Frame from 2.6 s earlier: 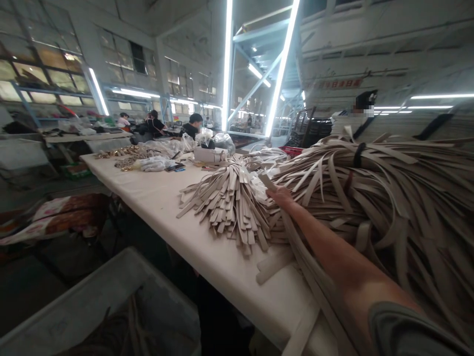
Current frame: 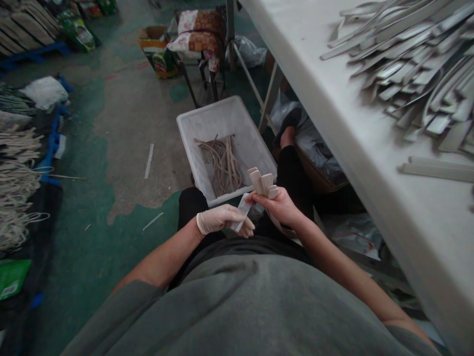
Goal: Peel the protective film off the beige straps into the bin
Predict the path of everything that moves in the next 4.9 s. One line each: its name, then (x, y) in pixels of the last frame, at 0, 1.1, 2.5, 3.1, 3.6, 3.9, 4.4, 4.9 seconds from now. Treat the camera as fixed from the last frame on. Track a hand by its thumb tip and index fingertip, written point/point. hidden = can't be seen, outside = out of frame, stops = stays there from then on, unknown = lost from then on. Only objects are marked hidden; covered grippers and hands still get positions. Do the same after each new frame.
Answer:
bunch of beige straps: (265, 186) (258, 204) (260, 200) (258, 198) (258, 197) (267, 198) (256, 196) (260, 195)
clear plastic film strip: (241, 213) (224, 192) (225, 193) (225, 194) (228, 196) (223, 188) (218, 185) (209, 183)
single beige strap: hidden hidden hidden hidden hidden (249, 201) (229, 192) (236, 195)
left hand: (248, 217)/(252, 228) (231, 187)/(238, 190) (228, 188)/(231, 195) (238, 194)/(235, 197) (244, 202)/(244, 201) (236, 192)/(235, 194) (243, 197)/(244, 198) (230, 186)/(233, 188)
right hand: (251, 196)/(248, 201) (250, 213)/(257, 227) (256, 211)/(260, 211) (256, 209)/(261, 208) (254, 207)/(261, 207) (264, 209)/(266, 210) (256, 208)/(259, 210) (257, 207)/(262, 207)

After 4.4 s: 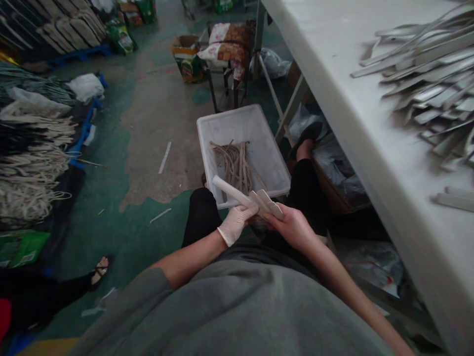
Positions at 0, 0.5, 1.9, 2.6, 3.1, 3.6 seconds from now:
bunch of beige straps: (268, 206) (273, 206) (277, 195) (272, 205) (311, 259) (324, 182)
clear plastic film strip: (231, 190) (223, 186) (245, 198) (254, 200) (247, 213) (280, 232)
single beige strap: (241, 198) (248, 202) (265, 216) (266, 205) (247, 213) (278, 206)
left hand: (255, 205)/(256, 207) (244, 192)/(245, 195) (251, 199)/(258, 201) (258, 195)/(274, 209) (228, 158)/(234, 154) (265, 222)/(269, 221)
right hand: (268, 218)/(270, 221) (269, 217)/(273, 218) (272, 206)/(271, 205) (275, 210)/(271, 211) (302, 269)/(300, 276) (311, 185)/(303, 192)

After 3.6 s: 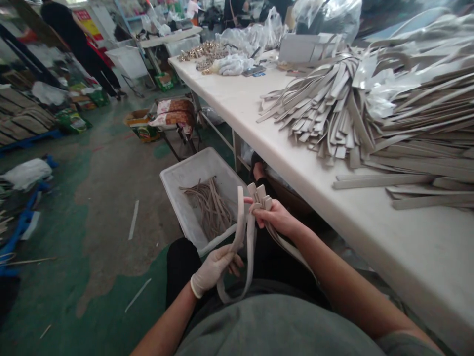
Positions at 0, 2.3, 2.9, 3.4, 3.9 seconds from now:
bunch of beige straps: (261, 201) (386, 168) (424, 161) (259, 236) (265, 239)
clear plastic film strip: hidden hidden (405, 101) (264, 198) (217, 231)
right hand: (252, 207)/(252, 214) (375, 113)/(384, 118) (400, 111)/(395, 122) (255, 246)/(266, 254) (259, 252)/(270, 257)

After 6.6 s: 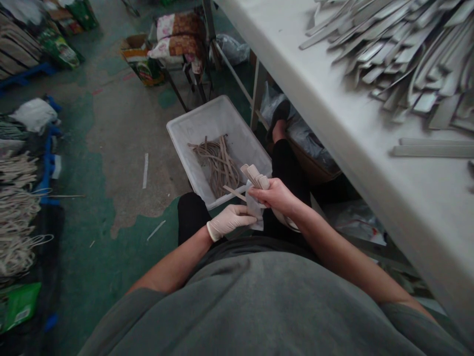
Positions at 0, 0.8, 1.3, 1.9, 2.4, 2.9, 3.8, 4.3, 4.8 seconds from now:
bunch of beige straps: (258, 181) (258, 201) (251, 200) (251, 201) (245, 191) (251, 196) (249, 198) (249, 193) (250, 211)
clear plastic film strip: (255, 209) (223, 184) (226, 185) (219, 187) (214, 184) (212, 182) (217, 183) (227, 187) (232, 194)
left hand: (258, 221)/(260, 218) (224, 183)/(224, 188) (232, 189)/(233, 190) (222, 185)/(221, 190) (228, 186)/(228, 189) (225, 184)/(225, 186) (227, 186)/(227, 188) (240, 191)/(241, 194) (239, 195)/(243, 197)
right hand: (248, 190)/(256, 195) (254, 204)/(255, 218) (250, 204)/(256, 218) (253, 210)/(259, 216) (248, 200)/(253, 207) (249, 201)/(253, 208) (246, 203)/(253, 212) (246, 200)/(253, 210) (248, 209)/(240, 206)

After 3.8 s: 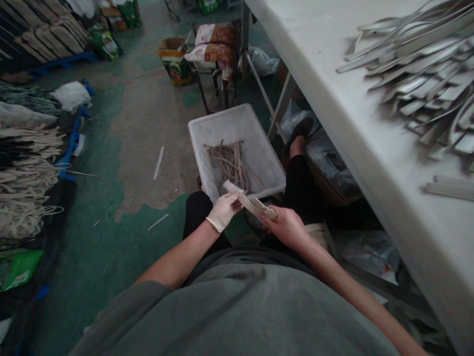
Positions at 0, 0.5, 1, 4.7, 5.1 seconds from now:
bunch of beige straps: (263, 209) (263, 204) (263, 222) outside outside
clear plastic film strip: (232, 188) (241, 194) (246, 201) hidden hidden
left hand: (242, 192)/(241, 194) (254, 200)/(254, 203) (252, 204)/(256, 205) unknown
right hand: (259, 213)/(265, 223) (260, 210)/(264, 221) (261, 219)/(252, 215) outside outside

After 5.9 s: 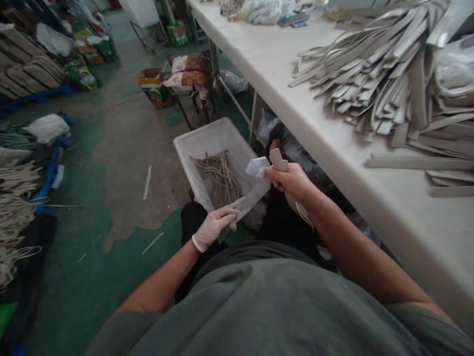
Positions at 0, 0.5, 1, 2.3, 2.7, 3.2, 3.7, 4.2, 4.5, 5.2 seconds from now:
bunch of beige straps: (280, 163) (267, 158) (268, 186) (287, 188) (277, 186) (269, 189) (269, 189) (253, 208) (254, 212) (266, 209)
clear plastic film strip: (252, 196) (245, 200) (235, 197) (217, 193) (217, 193) (223, 194) (224, 196) (234, 199) (235, 204) (223, 199)
left hand: (236, 215)/(239, 214) (235, 235)/(236, 239) (214, 197)/(217, 200) (217, 195)/(218, 188) (217, 194)/(217, 190) (224, 195)/(227, 192) (222, 196)/(226, 191) (235, 198)/(241, 197) (233, 201)/(236, 201) (223, 195)/(226, 203)
right hand: (263, 169)/(268, 176) (252, 164)/(257, 169) (257, 190)/(256, 197) (278, 189)/(279, 199) (268, 187)/(270, 197) (261, 192)/(264, 201) (261, 192)/(264, 201) (248, 213)/(253, 220) (251, 214)/(254, 219) (257, 210)/(262, 224)

